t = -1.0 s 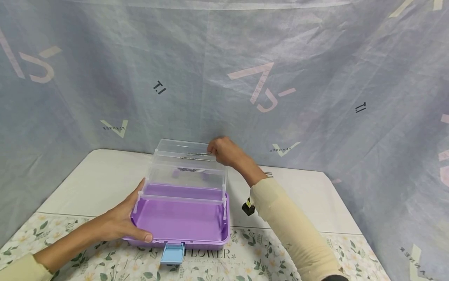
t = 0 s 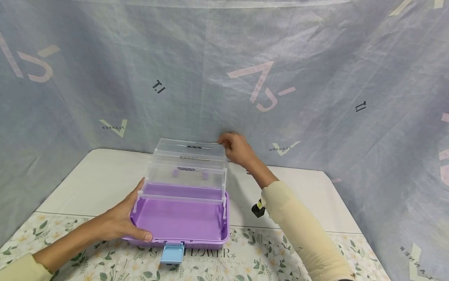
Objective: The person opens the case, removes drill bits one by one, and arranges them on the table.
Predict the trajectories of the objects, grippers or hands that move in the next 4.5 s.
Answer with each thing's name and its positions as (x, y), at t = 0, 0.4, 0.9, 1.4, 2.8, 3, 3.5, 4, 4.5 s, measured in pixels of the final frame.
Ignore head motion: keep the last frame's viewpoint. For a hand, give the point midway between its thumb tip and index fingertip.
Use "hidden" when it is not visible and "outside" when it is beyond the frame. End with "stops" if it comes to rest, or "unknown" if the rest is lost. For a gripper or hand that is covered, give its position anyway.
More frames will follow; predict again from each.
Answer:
thin silver drill bit: (210, 143) (223, 144) (239, 148) (251, 162) (259, 178) stops
right hand: (222, 144) (235, 144) (250, 149) (261, 163) (271, 180) (271, 180) (270, 173) (250, 159) unknown

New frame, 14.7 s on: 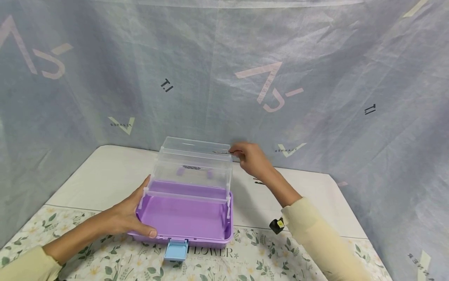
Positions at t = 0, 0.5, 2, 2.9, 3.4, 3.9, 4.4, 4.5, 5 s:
brownish silver drill bit: (225, 152) (241, 156) (264, 186) (266, 189) stops
right hand: (234, 153) (251, 157) (275, 185) (274, 190) (274, 190) (274, 188) (264, 173) (260, 170) (239, 158)

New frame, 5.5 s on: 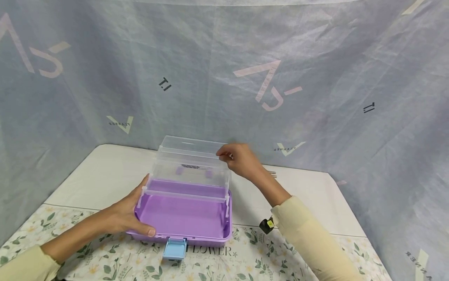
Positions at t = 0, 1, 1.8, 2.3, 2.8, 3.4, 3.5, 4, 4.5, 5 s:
silver drill bit: (196, 165) (197, 165) (198, 161) (208, 154) (225, 153) (246, 158) (248, 160) (258, 173) (263, 187) (266, 190)
right hand: (220, 157) (209, 163) (213, 159) (222, 154) (240, 154) (259, 160) (262, 161) (272, 175) (277, 188) (279, 192)

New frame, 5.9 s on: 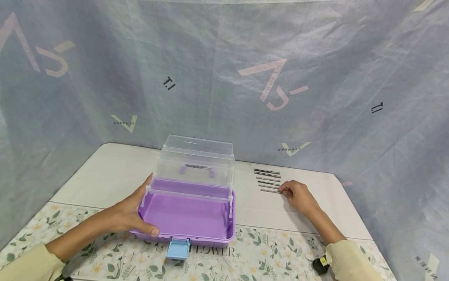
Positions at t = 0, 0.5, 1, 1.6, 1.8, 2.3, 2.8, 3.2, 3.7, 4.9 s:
long black drill bit: (199, 166) (199, 166) (199, 166) (199, 166) (199, 166) (199, 166) (199, 166) (199, 166) (201, 163) (240, 155)
right hand: (283, 192) (277, 183) (261, 173) (246, 159) (241, 156) (221, 157) (209, 162) (208, 162) (211, 161) (248, 157)

